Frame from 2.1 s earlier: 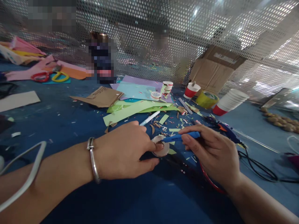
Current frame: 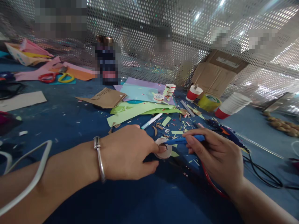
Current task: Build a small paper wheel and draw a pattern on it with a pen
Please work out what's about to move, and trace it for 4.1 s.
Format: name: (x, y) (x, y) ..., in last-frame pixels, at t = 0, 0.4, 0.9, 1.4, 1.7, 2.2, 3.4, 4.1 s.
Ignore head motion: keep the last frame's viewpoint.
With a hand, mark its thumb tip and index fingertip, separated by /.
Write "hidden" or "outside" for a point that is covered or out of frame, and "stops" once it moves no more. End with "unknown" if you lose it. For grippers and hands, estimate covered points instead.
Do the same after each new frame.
blue pen: (185, 140) (183, 139) (181, 139) (186, 138) (195, 136) (199, 136) (192, 146) (173, 171)
left hand: (156, 161)/(162, 155) (156, 162)/(162, 154) (156, 162)/(160, 154) (158, 157)/(160, 155) (159, 149)/(161, 150) (164, 141)/(166, 131) (169, 144)/(177, 120) (167, 150)/(176, 121)
right hand: (187, 138)/(185, 136) (186, 137)/(182, 136) (184, 136)/(181, 136) (190, 134)/(186, 135) (198, 130)/(194, 132) (205, 130)/(202, 130) (196, 142)/(193, 143) (178, 179)/(171, 176)

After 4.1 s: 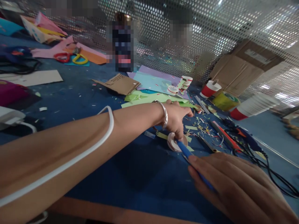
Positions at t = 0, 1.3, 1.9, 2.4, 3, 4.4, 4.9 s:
blue pen: (194, 163) hidden (209, 161) (220, 164) (190, 161) (262, 157) (241, 143)
left hand: (181, 143)/(190, 115) (182, 143)/(188, 119) (180, 142)/(187, 119) (181, 144)/(188, 118) (179, 143)/(191, 125) (183, 132)/(182, 130) (180, 139)/(180, 127)

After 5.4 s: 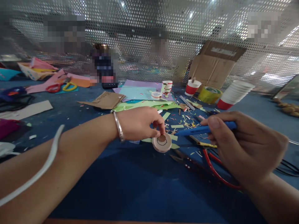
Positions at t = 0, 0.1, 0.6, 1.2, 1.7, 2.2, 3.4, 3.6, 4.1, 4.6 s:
blue pen: (205, 129) (204, 129) (200, 127) (197, 128) (191, 128) (189, 130) (185, 132) (179, 132) (176, 134) (176, 133)
left hand: (161, 134)/(163, 135) (159, 137)/(163, 138) (153, 147)/(153, 145) (151, 155)/(160, 147) (151, 160)/(158, 150) (153, 161)/(166, 143) (161, 168)/(163, 146) (160, 170)/(162, 147) (160, 175)/(163, 147) (162, 180)/(161, 152)
right hand: (207, 121)/(203, 125) (207, 119)/(204, 126) (204, 119)/(201, 123) (199, 122)/(198, 125) (191, 122)/(191, 126) (188, 125)/(187, 128) (182, 131)/(179, 132) (179, 131)/(175, 132) (175, 133)/(174, 134) (173, 134)/(170, 132)

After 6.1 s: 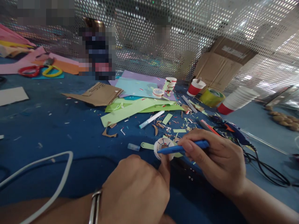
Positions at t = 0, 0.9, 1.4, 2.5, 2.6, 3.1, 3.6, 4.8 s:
blue pen: (184, 148) (200, 147) (197, 144) (200, 149) (201, 149) (202, 146) (195, 138) (192, 143)
left hand: (169, 209)/(165, 159) (189, 151)/(145, 170) (190, 150)/(143, 163) (192, 156)/(145, 163) (194, 155)/(144, 163) (190, 150)/(147, 164) (170, 147)/(146, 164) (171, 147)/(146, 163)
right hand: (183, 141)/(181, 144) (199, 136)/(197, 143) (191, 138)/(191, 146) (194, 139)/(195, 148) (196, 139)/(197, 148) (201, 132)/(200, 140) (193, 127)/(195, 135) (189, 133)/(192, 144)

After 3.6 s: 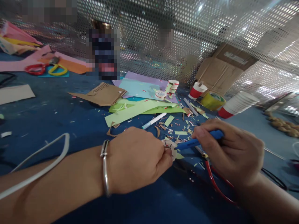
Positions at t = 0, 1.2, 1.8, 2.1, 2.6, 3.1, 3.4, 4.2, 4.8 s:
blue pen: (199, 141) (195, 146) (196, 150) (196, 149) (209, 141) (226, 144) (220, 143) (215, 143) (212, 142)
small brown cardboard template: (167, 149) (167, 149) (167, 149) (167, 149) (167, 149) (167, 149) (167, 149) (167, 148) (160, 129)
left hand: (173, 149)/(149, 164) (174, 148)/(150, 164) (174, 148)/(150, 164) (174, 150)/(149, 165) (170, 152)/(154, 157) (172, 142)/(170, 146) (175, 138)/(170, 140) (167, 149)/(167, 147) (161, 123)/(155, 127)
right hand: (197, 130)/(198, 138) (192, 136)/(195, 146) (191, 140)/(192, 149) (189, 138)/(194, 149) (209, 127)/(206, 136) (227, 130)/(223, 142) (222, 134)/(218, 140) (213, 135)/(213, 140) (210, 134)/(211, 138)

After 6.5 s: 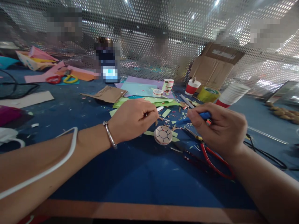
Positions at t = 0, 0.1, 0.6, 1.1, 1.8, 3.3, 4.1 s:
blue pen: (192, 119) (193, 119) (194, 119) (199, 117) (198, 122) (179, 128) (181, 130)
small white paper wheel: (163, 135) (164, 135) (162, 107) (161, 114) (163, 135) stops
right hand: (189, 112)/(191, 116) (189, 112)/(191, 116) (191, 111)/(192, 116) (197, 111)/(198, 115) (188, 117)/(190, 123) (175, 123)/(176, 126) (177, 123)/(179, 129)

